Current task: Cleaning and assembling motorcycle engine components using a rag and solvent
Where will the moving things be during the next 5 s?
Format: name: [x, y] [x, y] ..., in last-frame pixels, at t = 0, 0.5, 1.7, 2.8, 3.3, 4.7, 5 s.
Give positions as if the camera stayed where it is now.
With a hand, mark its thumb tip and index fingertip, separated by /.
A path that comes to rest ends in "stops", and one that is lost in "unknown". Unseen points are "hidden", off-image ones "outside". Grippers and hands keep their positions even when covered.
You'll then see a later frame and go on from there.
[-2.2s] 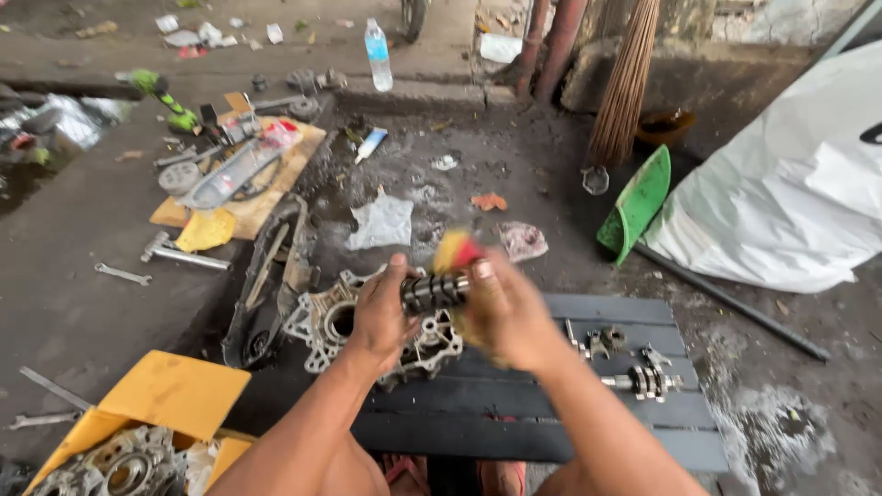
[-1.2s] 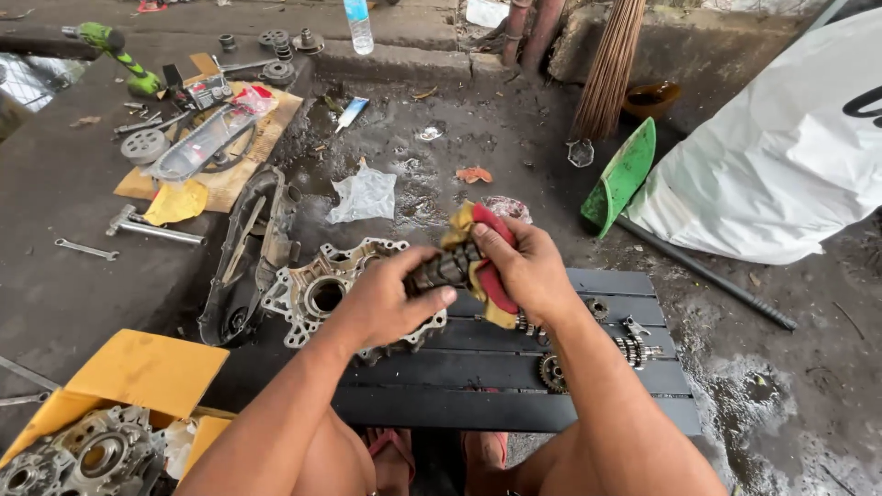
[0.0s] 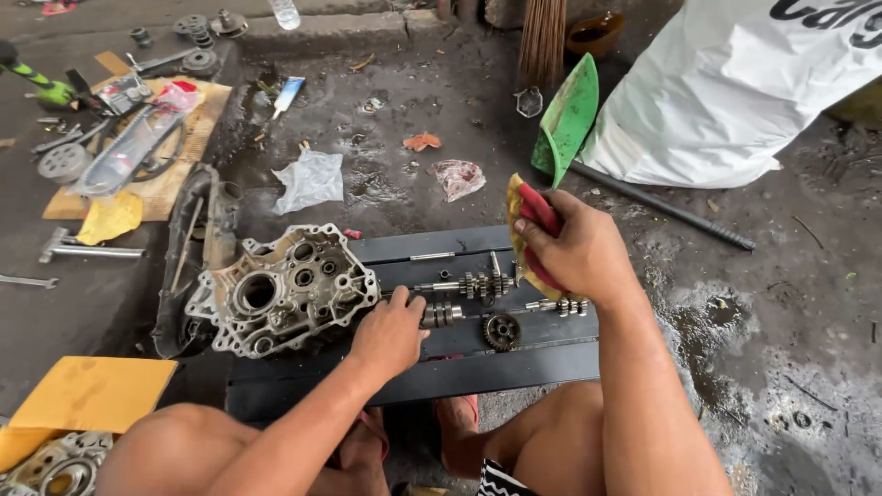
grooved metal shift drum: [434, 316] [443, 321] [404, 327] stops
red and yellow rag: [533, 237] [535, 235] [465, 229] [369, 232] [351, 233] [351, 201] [356, 215]
silver crankcase half: [287, 289] [287, 289] [287, 289] [289, 292] [295, 293] [273, 261] [271, 266]
left hand: [426, 332]/[417, 305] [426, 336]/[427, 319] [447, 361]/[452, 285] [199, 283]/[200, 307] [215, 283]/[200, 299] [206, 267]/[189, 271] [205, 285]/[186, 286]
right hand: [518, 230]/[530, 204] [520, 232]/[548, 231] [493, 177]/[455, 192] [351, 224]/[369, 248] [336, 251]/[363, 259] [327, 229]/[354, 218] [342, 250]/[356, 210]

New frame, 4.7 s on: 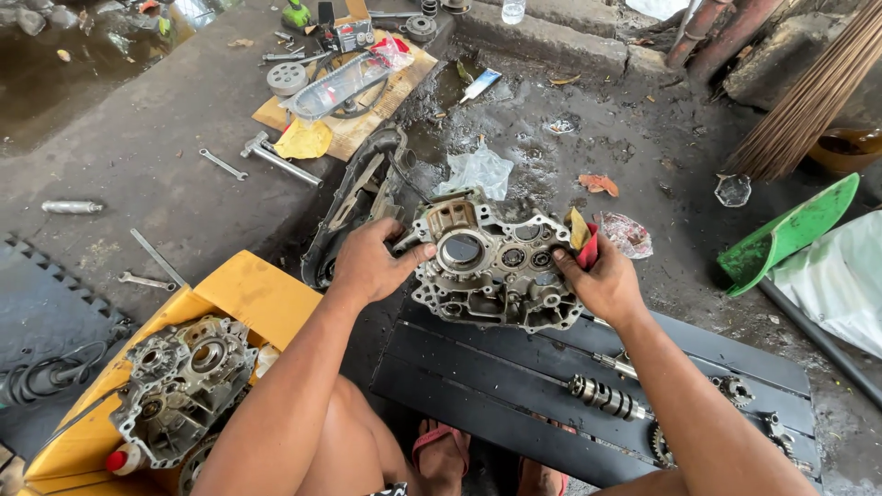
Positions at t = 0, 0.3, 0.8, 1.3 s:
red and yellow rag: [583, 241] [581, 256] [572, 288] [609, 293]
silver crankcase half: [493, 269] [489, 273] [483, 294] [482, 299]
left hand: [435, 249]/[408, 240] [429, 266]/[401, 253] [420, 307]/[394, 284] [396, 311]/[367, 269]
right hand: [550, 258]/[572, 256] [554, 284]/[577, 249] [554, 334]/[571, 276] [592, 326]/[608, 282]

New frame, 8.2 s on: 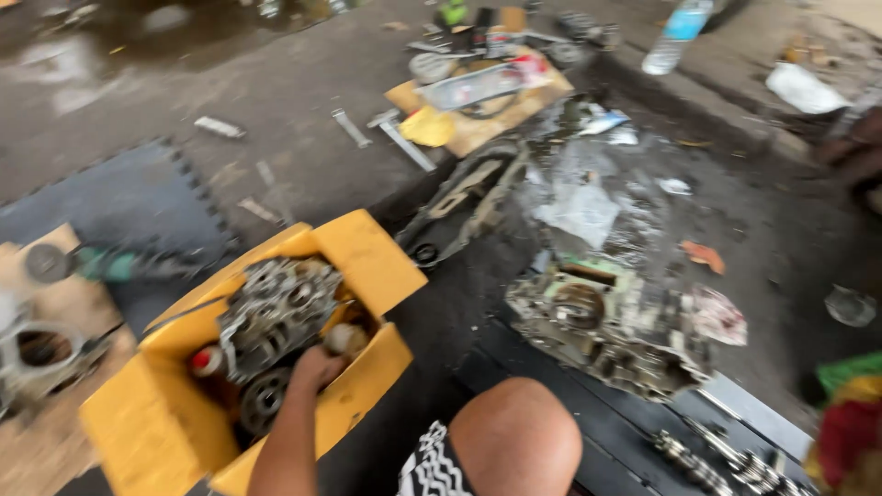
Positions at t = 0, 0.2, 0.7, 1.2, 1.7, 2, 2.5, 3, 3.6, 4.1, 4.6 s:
red and yellow rag: hidden [856, 436] [399, 359] [357, 396] [351, 391] [353, 336] [334, 339] [306, 336] [373, 310] [604, 307] outside
crumpled white cloth: [345, 340] [308, 337] [314, 378] [358, 383] [346, 373] [281, 338] [323, 345] stops
left hand: [353, 357]/[334, 358] [315, 348]/[307, 344] [298, 388]/[289, 387] [266, 409]/[263, 400] [309, 391]/[294, 337] [235, 343]/[224, 329] [313, 332]/[310, 322] [290, 330]/[299, 328] [359, 367]/[368, 323] [413, 341]/[413, 323] [704, 292]/[708, 267]

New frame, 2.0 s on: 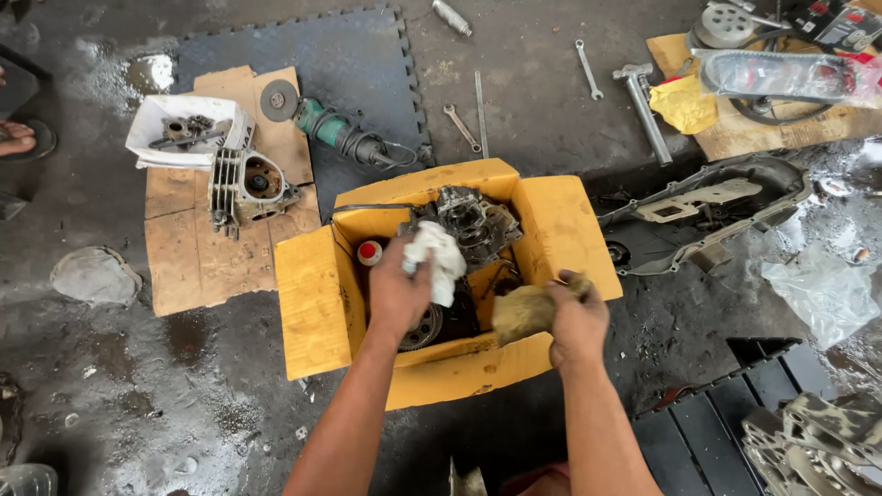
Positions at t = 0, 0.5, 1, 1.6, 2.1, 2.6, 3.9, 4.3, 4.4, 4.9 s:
red and yellow rag: [531, 310] [522, 309] [507, 297] [585, 306] outside outside hidden outside outside outside
crumpled white cloth: [437, 259] [468, 287] stops
left hand: [429, 262]/[423, 243] [508, 293]/[505, 279] [498, 285]/[500, 284] [590, 386]/[598, 332] [720, 426]/[704, 390] outside unknown
right hand: [543, 288]/[558, 274] [514, 300]/[520, 282] [582, 277]/[568, 277] [577, 281]/[558, 281] outside outside outside outside outside outside

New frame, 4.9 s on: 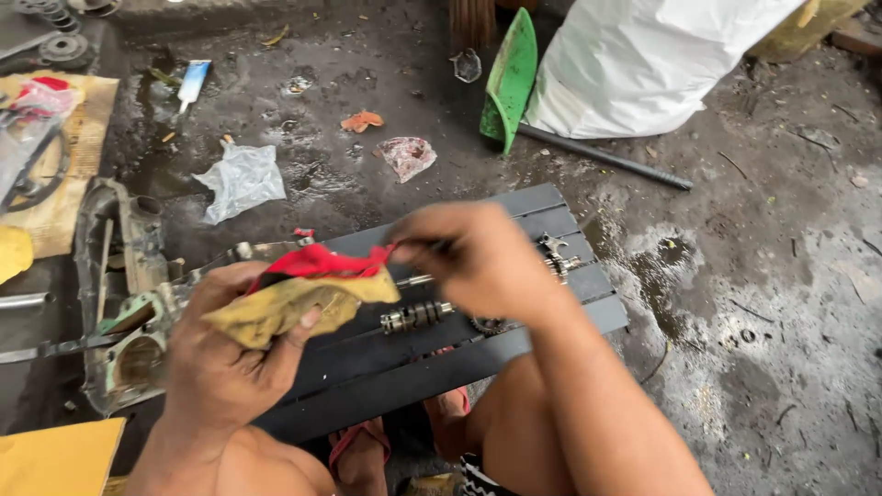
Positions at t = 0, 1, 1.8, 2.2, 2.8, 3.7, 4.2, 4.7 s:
red and yellow rag: [310, 292] [376, 231] [277, 269] [219, 290] [267, 294] [204, 372] [227, 441] [317, 309]
silver crankcase half: [158, 331] [158, 331] [158, 331] [158, 331] [158, 331] [158, 331] [158, 331] [216, 333]
left hand: [303, 317]/[276, 300] outside outside outside [176, 475]/[39, 430] outside outside [202, 378]/[133, 286]
right hand: [402, 251]/[390, 245] [368, 261]/[369, 221] [275, 290]/[292, 272] [225, 271]/[218, 232] [278, 276]/[267, 246] [185, 469]/[154, 338] [200, 442]/[191, 227] [342, 273]/[389, 129]

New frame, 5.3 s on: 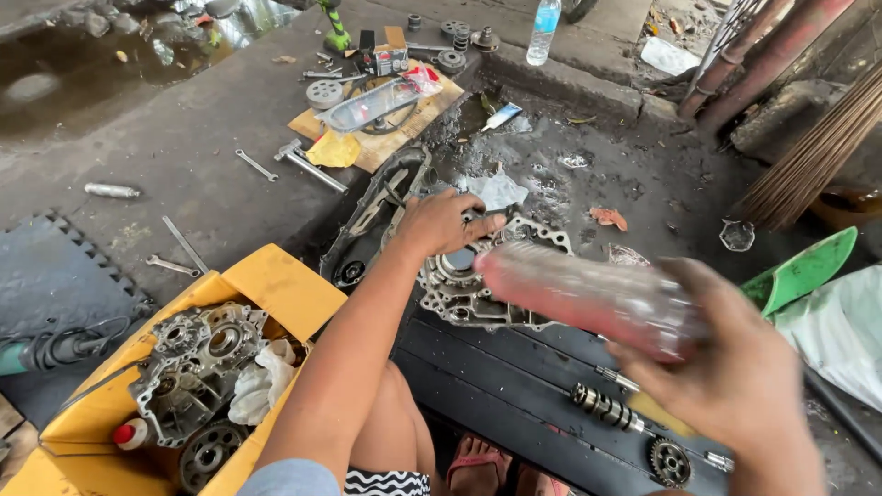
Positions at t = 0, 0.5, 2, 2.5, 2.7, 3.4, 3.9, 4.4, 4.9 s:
red and yellow rag: [659, 411] hidden [603, 355] [630, 361] [632, 361] [611, 325] [606, 352] [623, 358] [640, 359]
silver crankcase half: [493, 273] [488, 262] [502, 257] [500, 253] stops
large clear bottle of red solvent: [590, 296] [513, 279] [557, 283] [594, 286] [593, 288] [580, 251] [561, 279] [586, 284] [601, 283]
left hand: [502, 217]/[482, 203] [500, 206]/[477, 199] [521, 196]/[488, 185] [515, 194]/[485, 184] stops
right hand: [619, 354]/[665, 263] [540, 316]/[538, 245] [593, 325]/[591, 263] [629, 338]/[620, 266] [633, 341]/[620, 267] [615, 298]/[615, 238] [603, 322]/[592, 265] [623, 333]/[604, 267] [645, 341]/[622, 266]

